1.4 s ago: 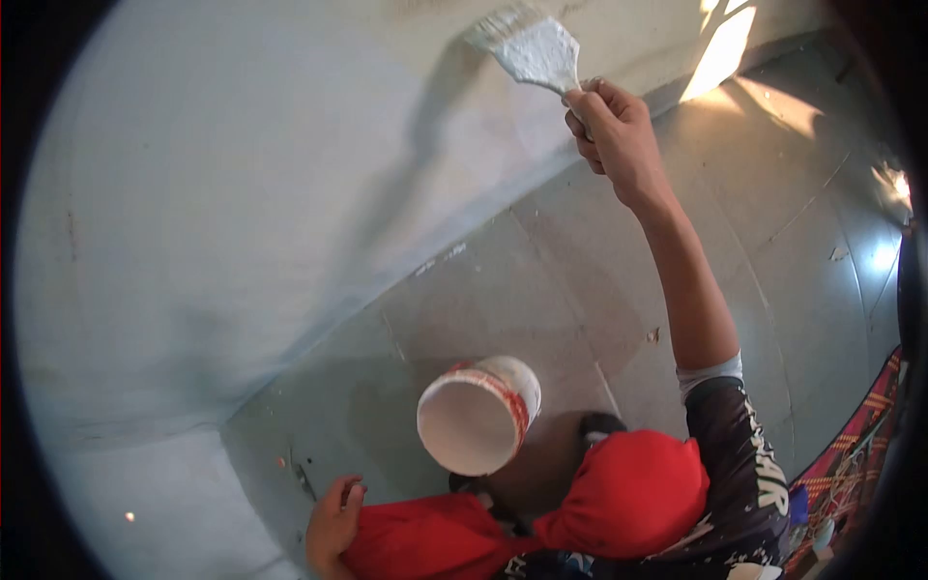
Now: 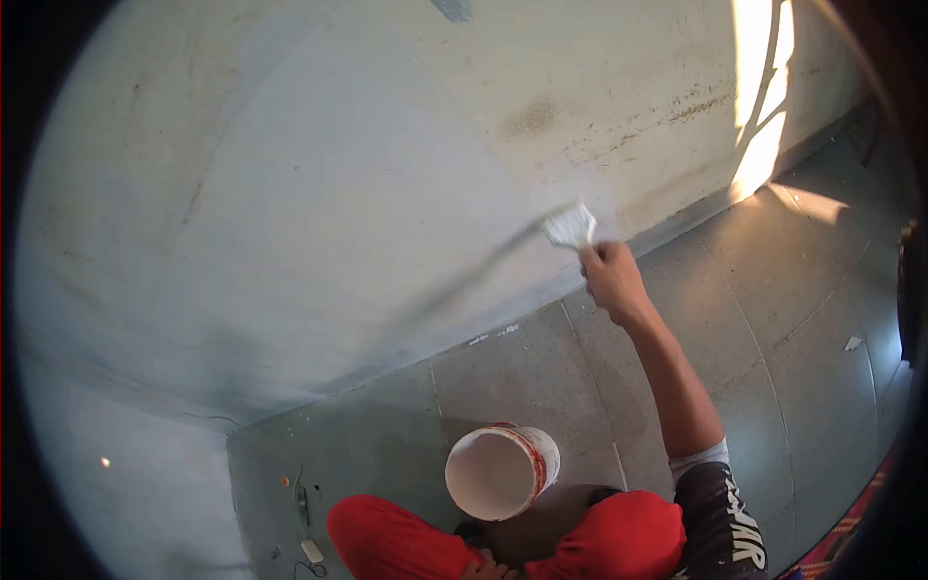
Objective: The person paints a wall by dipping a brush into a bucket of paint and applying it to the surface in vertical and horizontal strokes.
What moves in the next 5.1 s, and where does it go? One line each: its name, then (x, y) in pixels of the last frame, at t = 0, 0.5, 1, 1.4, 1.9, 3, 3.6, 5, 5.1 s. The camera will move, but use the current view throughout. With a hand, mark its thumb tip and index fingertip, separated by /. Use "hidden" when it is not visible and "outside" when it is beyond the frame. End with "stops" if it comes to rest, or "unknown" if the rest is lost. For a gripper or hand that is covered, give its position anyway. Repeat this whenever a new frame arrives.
white paint brush: (574, 229) (548, 181) (518, 132) (527, 173) hidden (570, 240) (559, 254) (578, 245) (575, 251)
right hand: (582, 244)/(585, 265) (564, 212)/(563, 230) (540, 151)/(545, 178) (542, 200)/(542, 219) unknown

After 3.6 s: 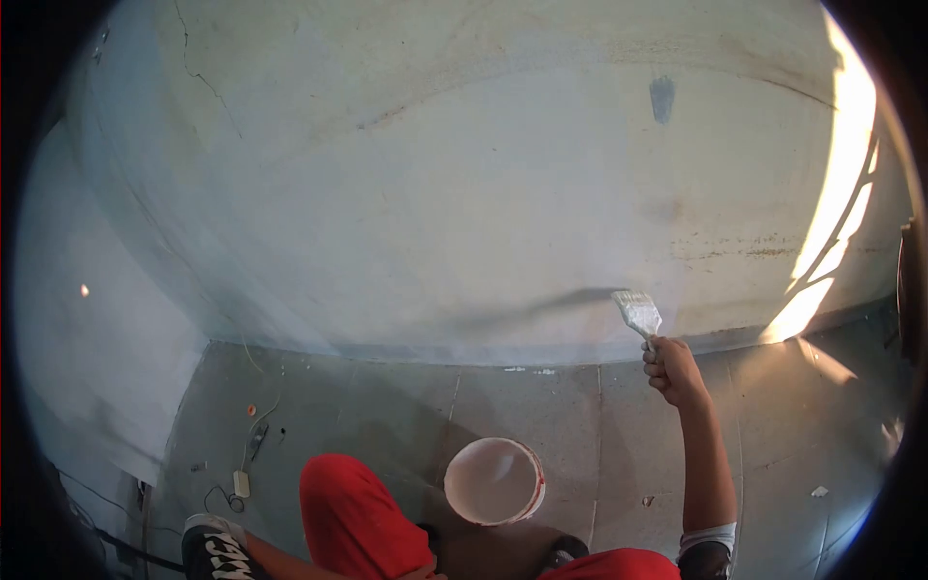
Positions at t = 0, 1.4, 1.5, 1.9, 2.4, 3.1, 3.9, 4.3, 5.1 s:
white paint brush: (641, 316) (655, 316) (652, 319) (578, 356) (486, 482) (483, 486) (503, 473) (517, 478) (529, 477)
left hand: outside outside outside outside (378, 509)/(375, 494) (360, 511)/(368, 489) (380, 500)/(380, 483) (386, 501)/(385, 483) (382, 503)/(389, 481)
right hand: (653, 333)/(650, 345) (665, 334)/(661, 345) (663, 336)/(658, 347) (605, 369)/(607, 385) (499, 485)/(510, 487) (493, 489)/(502, 493) (540, 479)/(532, 464) (545, 483)/(554, 468) (554, 487)/(566, 472)

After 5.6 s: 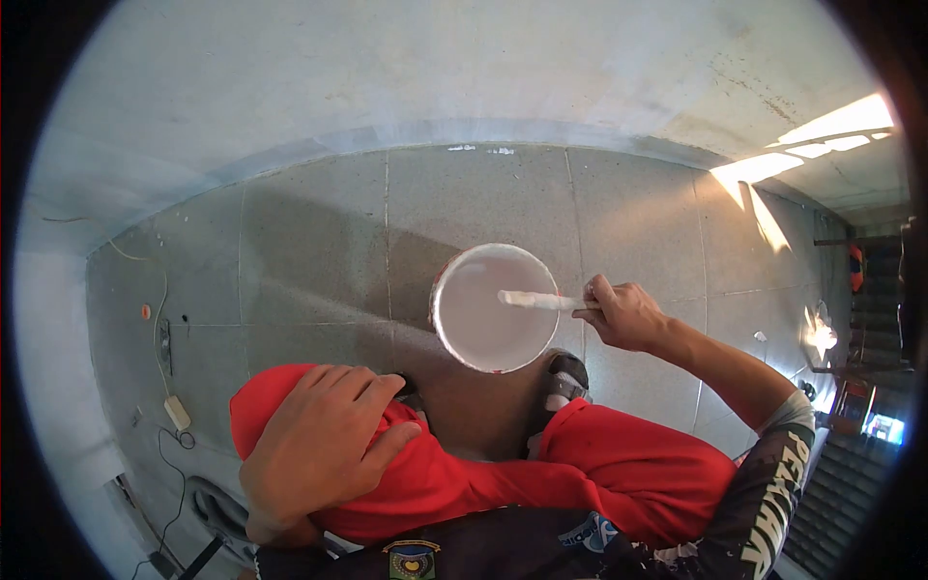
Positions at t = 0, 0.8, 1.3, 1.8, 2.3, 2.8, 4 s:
white paint brush: (542, 302) (545, 295) (544, 292) (541, 291) (544, 285) stops

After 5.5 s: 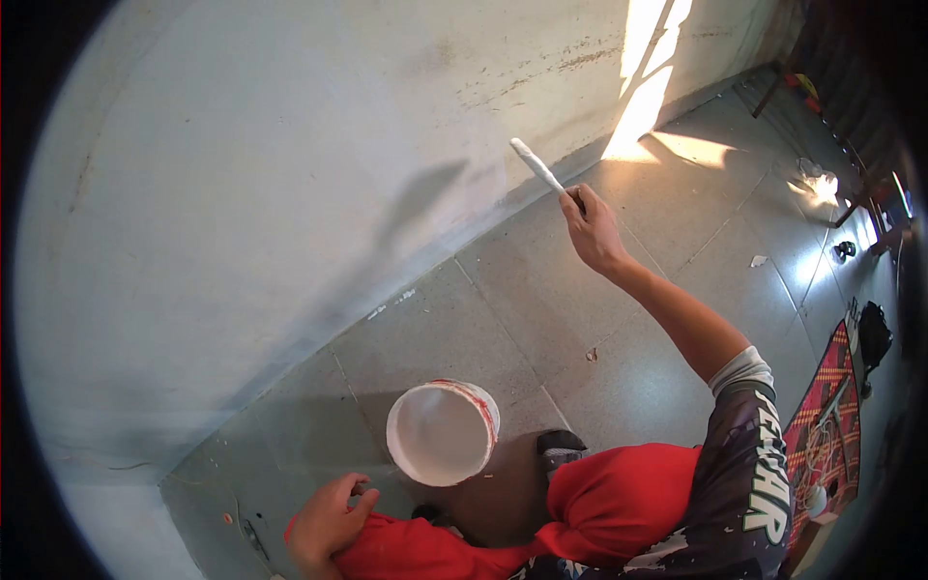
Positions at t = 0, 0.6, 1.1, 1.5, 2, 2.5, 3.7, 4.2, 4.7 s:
white paint brush: (542, 171) outside (507, 124) outside (475, 82) (438, 52) outside (390, 69) outside
left hand: (373, 493)/(363, 480) (370, 490)/(360, 478) (357, 505)/(350, 489) (355, 515)/(346, 498) (355, 515)/(345, 499) (355, 519)/(346, 500) (340, 549)/(336, 524) (346, 554)/(339, 529) (352, 536)/(347, 513)
right hand: (563, 196)/(570, 198) (527, 42)/(534, 18) (534, 140)/(535, 123) (493, 41)/(497, 24) (509, 95)/(508, 82) (478, 77)/(479, 64) outside (419, 101)/(424, 81) outside

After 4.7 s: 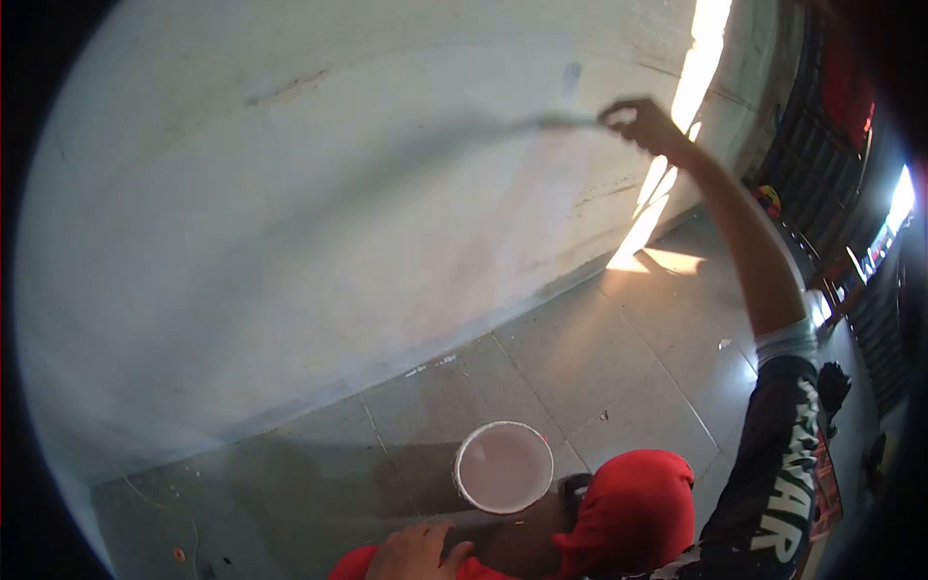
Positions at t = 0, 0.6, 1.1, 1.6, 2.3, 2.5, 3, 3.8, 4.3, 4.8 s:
white paint brush: (574, 122) (585, 223) (625, 31) (598, 175) (589, 261) (618, 171) (577, 279) (566, 289) (537, 334) (497, 467)
left hand: (462, 547)/(445, 529) (487, 540)/(469, 520) (478, 536)/(458, 517) (491, 535)/(470, 518) (530, 510)/(501, 509) (550, 492)/(519, 497) (567, 498)/(536, 497) (513, 494)/(487, 486) (565, 512)/(537, 492) (592, 543)/(562, 542)
right hand: (613, 129)/(604, 122) (608, 209)/(608, 205) (642, 44)/(640, 38) (615, 177)/(613, 172) (604, 260)/(599, 258) (632, 182)/(628, 180) (587, 284)/(581, 279) (578, 290)/(577, 282) (575, 332)/(563, 322) (516, 458)/(506, 459)

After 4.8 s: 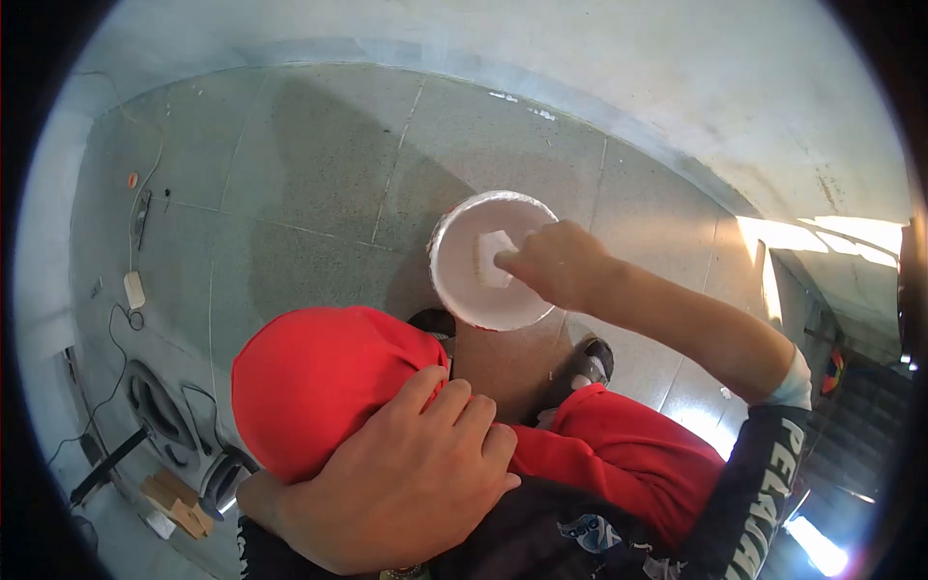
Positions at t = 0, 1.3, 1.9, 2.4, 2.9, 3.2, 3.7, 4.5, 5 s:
white paint brush: (497, 258) (491, 264) (577, 278) (562, 263) (541, 234) (540, 263) (714, 207) (694, 187) (688, 190)
left hand: (509, 484)/(482, 445) (493, 489)/(473, 435) (534, 484)/(535, 436) (537, 430)/(521, 377) (544, 422)/(528, 368) unknown
right hand: (526, 270)/(514, 260) (528, 253)/(537, 252) (619, 280)/(627, 289) (603, 279)/(613, 285) (575, 265)/(587, 269) (586, 293)/(594, 284) (714, 250)/(704, 246) (694, 205)/(683, 212) (689, 209)/(677, 219)

